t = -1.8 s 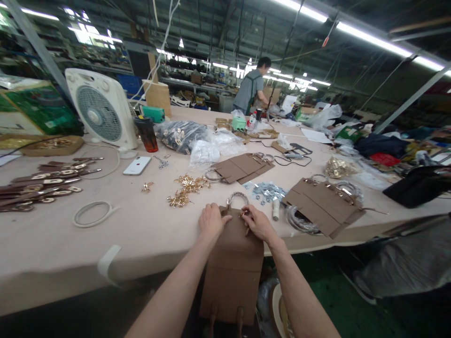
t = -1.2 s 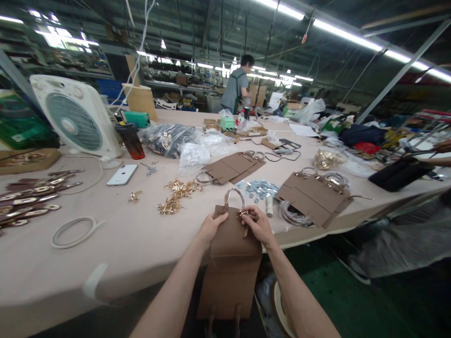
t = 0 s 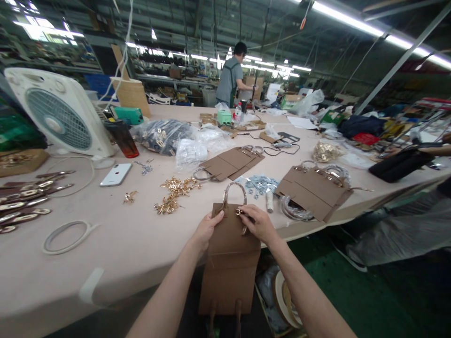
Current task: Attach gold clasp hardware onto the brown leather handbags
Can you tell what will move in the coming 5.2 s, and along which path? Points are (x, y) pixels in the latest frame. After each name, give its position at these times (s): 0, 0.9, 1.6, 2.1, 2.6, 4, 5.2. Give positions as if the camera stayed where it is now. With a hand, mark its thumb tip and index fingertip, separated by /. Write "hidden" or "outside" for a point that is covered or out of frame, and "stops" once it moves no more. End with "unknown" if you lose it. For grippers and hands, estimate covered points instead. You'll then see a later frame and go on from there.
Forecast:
brown leather handbag panel with handles: (230, 255) (231, 256) (232, 257) (231, 257) (229, 256) (208, 259) (212, 231)
gold clasp fitting: (239, 211) (236, 212) (235, 212) (234, 211) (233, 210) (206, 220) hidden
left hand: (226, 213)/(228, 212) (227, 213)/(228, 212) (227, 214)/(228, 212) (226, 213)/(228, 212) (223, 210)/(224, 208) (188, 214)/(192, 214) (190, 217)/(194, 214)
right hand: (242, 216)/(237, 209) (240, 217)/(232, 210) (237, 216)/(232, 211) (238, 219)/(232, 210) (238, 222)/(239, 203) (188, 195)/(188, 190) (158, 188)/(157, 190)

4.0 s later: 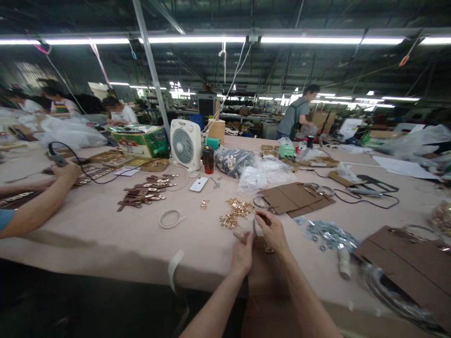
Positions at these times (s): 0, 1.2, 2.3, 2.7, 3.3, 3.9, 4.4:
brown leather handbag panel with handles: (266, 291) (275, 263) (272, 298) stops
right hand: (258, 217)/(256, 213) (227, 203)/(226, 204) (269, 248)/(268, 244) (267, 255)/(262, 246) (268, 254)/(270, 245) (268, 250)/(266, 246) (266, 249)/(264, 243)

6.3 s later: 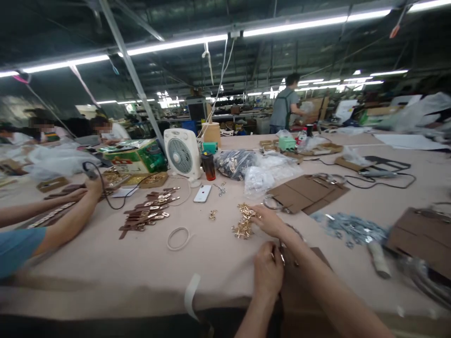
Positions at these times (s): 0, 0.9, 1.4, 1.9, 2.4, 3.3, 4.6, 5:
brown leather handbag panel with handles: (303, 305) (309, 287) (319, 308) (322, 319) stops
small gold strap fitting: hidden hidden (235, 212) (325, 237) (343, 268) (333, 257) (333, 259) (326, 258)
left hand: (276, 249)/(282, 250) (282, 253)/(285, 255) (287, 256)/(285, 258) (275, 243)/(263, 230) (322, 268)/(321, 261) (326, 258)/(321, 247) (341, 279)/(315, 252) (333, 275)/(316, 253)
right hand: (253, 217)/(247, 211) (230, 218)/(230, 215) (234, 212)/(237, 213) (329, 235)/(321, 228) (346, 267)/(339, 264) (336, 259)/(331, 255) (334, 263)/(331, 259) (329, 262)/(326, 258)

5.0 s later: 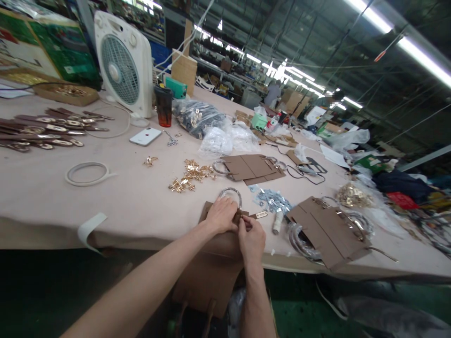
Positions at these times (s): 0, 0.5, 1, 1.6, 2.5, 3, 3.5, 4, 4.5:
brown leather handbag panel with handles: (217, 258) (212, 261) (213, 264) (209, 270) (233, 311) (208, 303) outside (216, 282) (210, 268)
small gold strap fitting: (242, 217) (243, 220) (244, 222) (248, 233) hidden hidden hidden hidden hidden
left hand: (240, 229)/(235, 213) (235, 228)/(238, 213) (221, 213)/(219, 203) (203, 207)/(208, 205) (233, 206)/(240, 207) unknown
right hand: (242, 220)/(242, 217) (243, 223)/(252, 213) (243, 224)/(250, 214) (249, 237)/(263, 222) (295, 269)/(278, 239) (248, 261)/(233, 246) (278, 283)/(277, 240) (245, 243)/(255, 217) (232, 236)/(236, 221)

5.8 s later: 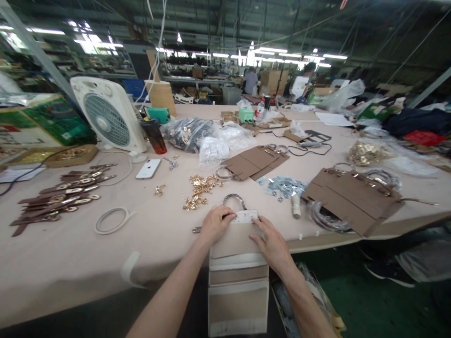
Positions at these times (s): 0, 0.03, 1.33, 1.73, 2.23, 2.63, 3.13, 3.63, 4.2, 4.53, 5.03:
brown leather handbag panel with handles: (238, 269) (238, 269) (247, 271) (244, 270) (244, 266) (240, 271) (237, 273) (236, 273) (238, 273) (243, 269) (243, 273)
silver metal backing plate: hidden hidden hidden hidden (276, 191) (273, 193) (235, 216) (233, 221) (233, 222) (238, 218) (237, 220)
left hand: (235, 216)/(236, 218) (235, 216)/(236, 218) (244, 223)/(238, 211) (246, 225)/(238, 211) (244, 223)/(237, 210) (245, 227)/(236, 211) (243, 227)/(236, 212) (240, 226)/(235, 212) (238, 226)/(236, 212) (245, 225)/(236, 211) (244, 227)/(236, 211)

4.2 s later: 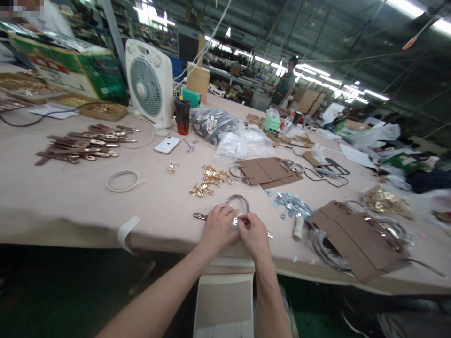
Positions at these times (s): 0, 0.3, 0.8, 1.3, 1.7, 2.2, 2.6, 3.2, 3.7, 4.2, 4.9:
brown leather handbag panel with handles: (227, 272) (234, 270) (232, 273) (232, 272) (235, 269) (235, 269) (234, 270) (235, 271) (237, 271) (237, 268) (233, 280)
small silver washer: hidden hidden (274, 208) (272, 214) (269, 219) (266, 220) (256, 222) (255, 222) (258, 223) (257, 223) (255, 226)
left hand: (239, 227)/(240, 213) (246, 228)/(241, 212) (245, 230)/(241, 212) (258, 232)/(257, 222) (260, 226)/(256, 222) (261, 231)/(257, 218) (262, 231)/(255, 220) (257, 229)/(257, 219) (259, 231)/(258, 218) (259, 233)/(258, 218) (242, 236)/(247, 217)

